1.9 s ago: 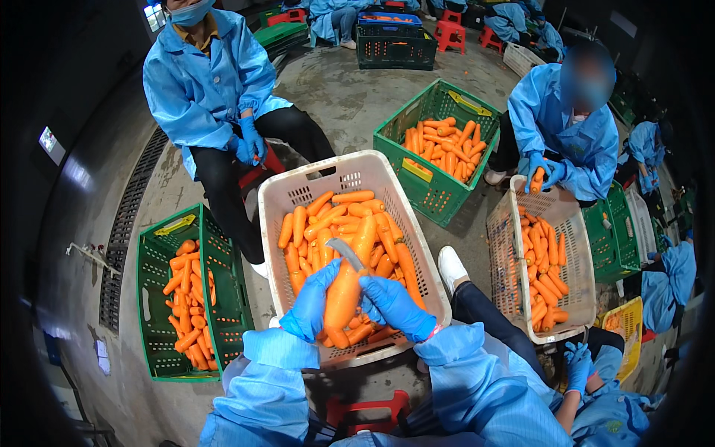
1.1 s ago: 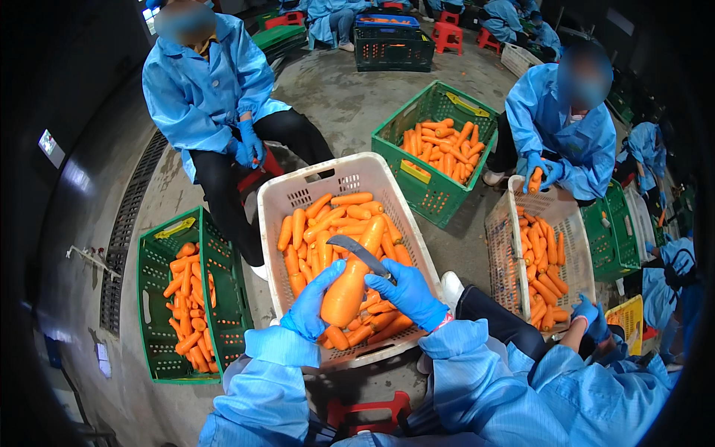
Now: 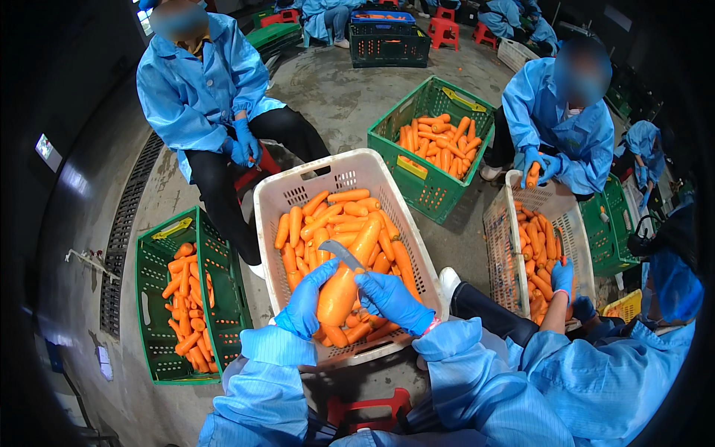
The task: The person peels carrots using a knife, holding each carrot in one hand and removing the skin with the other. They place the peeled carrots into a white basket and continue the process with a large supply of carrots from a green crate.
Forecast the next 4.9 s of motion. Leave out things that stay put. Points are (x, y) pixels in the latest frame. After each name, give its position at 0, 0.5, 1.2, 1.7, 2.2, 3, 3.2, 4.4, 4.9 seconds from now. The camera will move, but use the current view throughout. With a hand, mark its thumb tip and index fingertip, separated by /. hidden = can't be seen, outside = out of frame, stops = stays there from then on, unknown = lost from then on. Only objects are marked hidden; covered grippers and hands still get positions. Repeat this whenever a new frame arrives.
large thick carrot: (346, 276) (335, 264) (344, 264) (344, 269) (343, 260) (358, 268) (353, 268) (342, 265) (337, 262)
curved peeling knife: (353, 264) (385, 243) (357, 266) (351, 276) (330, 312) (372, 260) (365, 261) (388, 239) (389, 228)
left hand: (329, 262)/(341, 261) (315, 252)/(340, 252) (323, 258)/(342, 257) (321, 265)/(338, 262) (318, 251)/(343, 250) (337, 263)/(353, 251) (333, 264)/(347, 252) (318, 258)/(347, 259) (313, 258)/(349, 259)
right hand: (357, 277)/(357, 296) (379, 259)/(380, 278) (354, 289)/(361, 287) (345, 296)/(348, 301) (336, 322)/(342, 333) (366, 281)/(379, 279) (358, 284)/(369, 280) (395, 246)/(389, 272) (392, 243)/(386, 259)

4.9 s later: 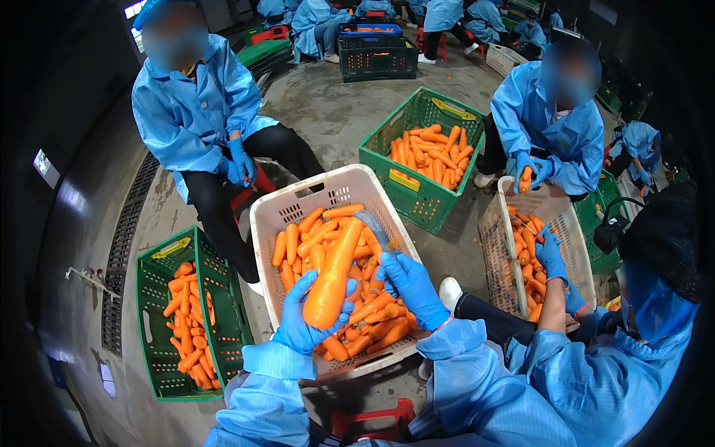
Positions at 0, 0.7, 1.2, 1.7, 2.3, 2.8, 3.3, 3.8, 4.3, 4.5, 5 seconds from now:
large thick carrot: (333, 277) (343, 285) (343, 285) (343, 290) (340, 290) (339, 287) (341, 281) (339, 277) (337, 281) (338, 278) (317, 280)
curved peeling knife: (382, 242) (369, 264) (364, 264) (361, 272) (352, 272) (378, 252) (363, 265) (350, 282) (347, 288) (346, 287) (326, 290)
left hand: (309, 274)/(345, 274) (323, 281)/(352, 282) (329, 279)/(349, 281) (328, 283)/(347, 285) (325, 280)/(345, 284) (317, 273)/(351, 278) (318, 273)/(351, 279) (318, 275)/(339, 273) (316, 279)/(335, 278) (312, 280)/(332, 277) (296, 281)/(318, 272)
right hand: (385, 257)/(381, 272) (372, 281)/(375, 279) (360, 282)/(370, 287) (358, 285)/(360, 296) (356, 280)/(360, 307) (373, 268)/(373, 282) (364, 283)/(364, 281) (350, 300)/(356, 301) (344, 307)/(348, 306) (344, 303)/(346, 305) (333, 301)/(342, 323)

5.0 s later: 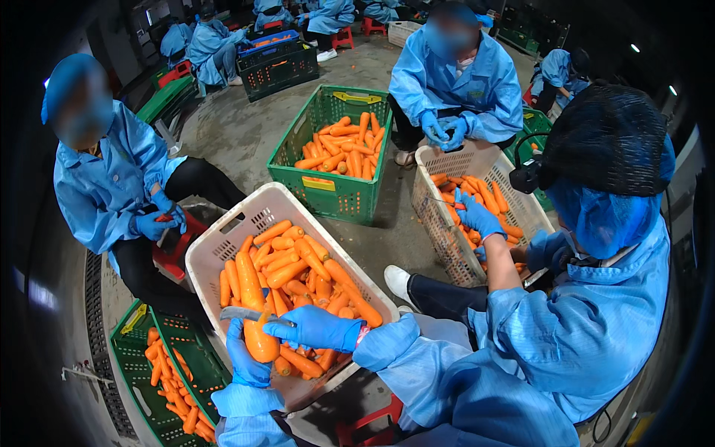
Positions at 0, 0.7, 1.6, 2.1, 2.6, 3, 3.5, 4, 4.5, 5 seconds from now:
large thick carrot: (255, 310) (252, 312) (249, 303) (266, 302) (268, 305) (261, 307) (255, 304) (274, 312) (275, 320) (281, 325)
curved peeling knife: (260, 317) (259, 310) (255, 320) (279, 298) (278, 307) (265, 318) (276, 294) (285, 273) (296, 264) (300, 263)
left hand: (235, 317)/(254, 302) (235, 313)/(253, 307) (232, 309)/(246, 295) (244, 303)/(265, 293) (248, 310)/(264, 300) (240, 316)/(252, 302) (233, 303)/(258, 292) (253, 305)/(280, 298) (251, 304)/(283, 300) (292, 321)/(293, 304)
right hand: (267, 327)/(289, 344) (268, 321)/(289, 341) (266, 325)/(284, 347) (282, 319)/(295, 323) (281, 329)/(291, 321) (272, 331)/(284, 333) (281, 308)/(285, 316) (285, 295)/(288, 295) (292, 286)/(295, 291) (302, 281)/(309, 275)

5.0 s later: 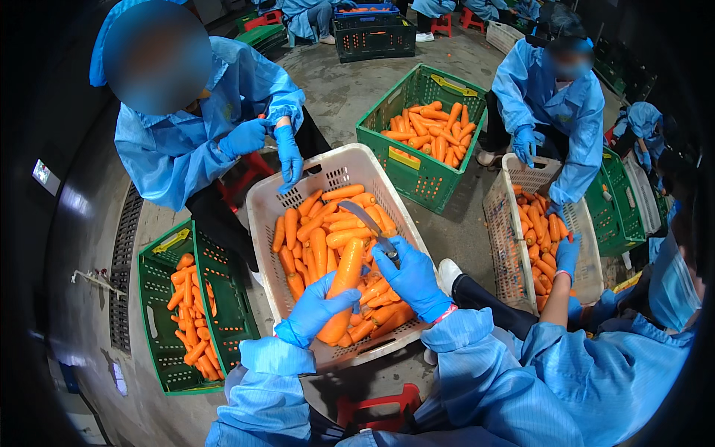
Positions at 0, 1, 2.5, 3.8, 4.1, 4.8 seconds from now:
large thick carrot: (342, 291) (339, 281) (346, 286) (330, 275) (362, 264) (365, 280)
curved peeling knife: (379, 234) (382, 256) (361, 254) (365, 300) (403, 248) (394, 233)
left hand: (357, 291)/(359, 273) (352, 295)/(339, 269) (359, 301)/(353, 277) (346, 289)/(337, 247) (358, 290)/(360, 253) (361, 289)/(370, 275)
right hand: (377, 253)/(383, 248) (379, 260)/(383, 255) (379, 264)/(385, 258) (360, 267)/(343, 289) (397, 236)/(388, 250) (382, 258)/(372, 237)

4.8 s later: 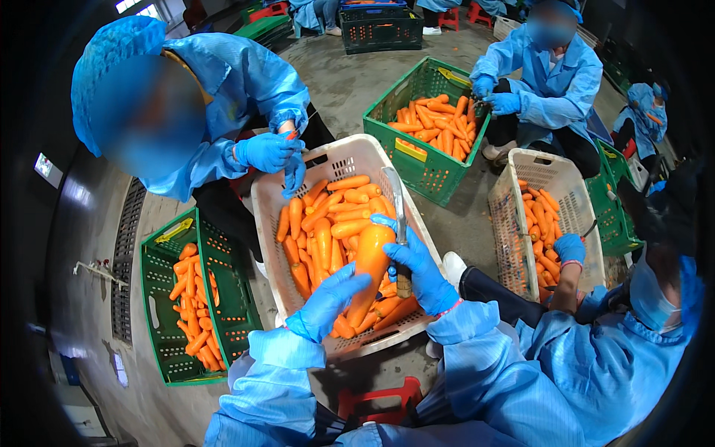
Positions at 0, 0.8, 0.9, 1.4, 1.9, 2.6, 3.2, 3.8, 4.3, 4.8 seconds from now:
large thick carrot: (370, 268) (352, 264) (353, 264) (348, 259) (349, 260) (353, 273) (343, 273) (342, 299) hidden hidden
curved peeling knife: (400, 221) (375, 247) (375, 253) (379, 225) (368, 250) (369, 271) (354, 256) hidden hidden (393, 255)
left hand: (366, 278)/(375, 264) (366, 280)/(351, 252) (369, 281)/(351, 253) (364, 275)/(347, 252) (363, 277)/(347, 253) (365, 292)/(354, 267) (353, 290)/(343, 271) (354, 323)/(348, 278) (180, 276)/(189, 265) (267, 254)/(286, 247)
right hand: (388, 246)/(378, 225) (388, 258)/(386, 244) (388, 257)/(384, 242) (384, 252)/(384, 236) (382, 263)/(383, 253) (381, 265)/(382, 258) (375, 262)/(379, 258) (378, 297)/(382, 295) (382, 299)/(390, 292) (410, 266)/(408, 257)

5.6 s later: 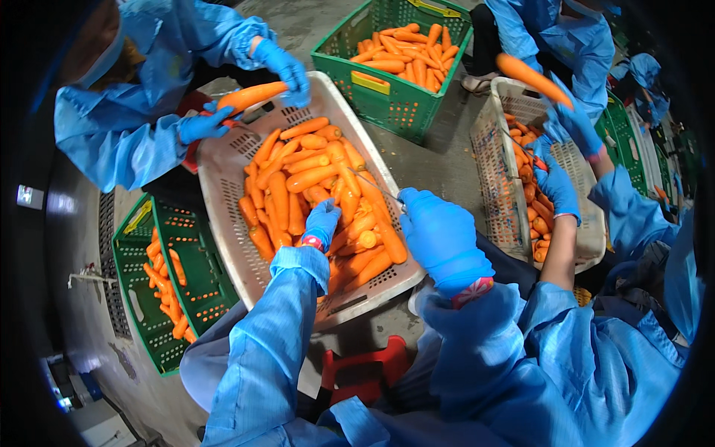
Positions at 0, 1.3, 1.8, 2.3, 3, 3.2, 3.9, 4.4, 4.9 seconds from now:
curved peeling knife: (403, 206) (296, 220) (292, 229) (292, 233) (294, 222) (290, 228) (299, 212) (289, 220) (286, 215)
large thick carrot: hidden (273, 246) (272, 239) (271, 224) (287, 229) (275, 226) (285, 235) (282, 242) (281, 221)
left hand: (342, 209)/(337, 201) (240, 257)/(287, 244) (257, 262)/(280, 228) (264, 249)/(275, 217) (279, 250)/(287, 223) (274, 242)/(276, 214) (276, 262)/(283, 222) (278, 267)/(277, 227) (284, 256)/(269, 215)
right hand: (409, 217)/(408, 201) (308, 238)/(311, 214) (312, 235)/(305, 218) (319, 239)/(311, 225) (319, 226)/(321, 218) (307, 241)/(311, 229) (301, 232)/(311, 242) (292, 244)/(311, 264) (294, 229)/(313, 258)

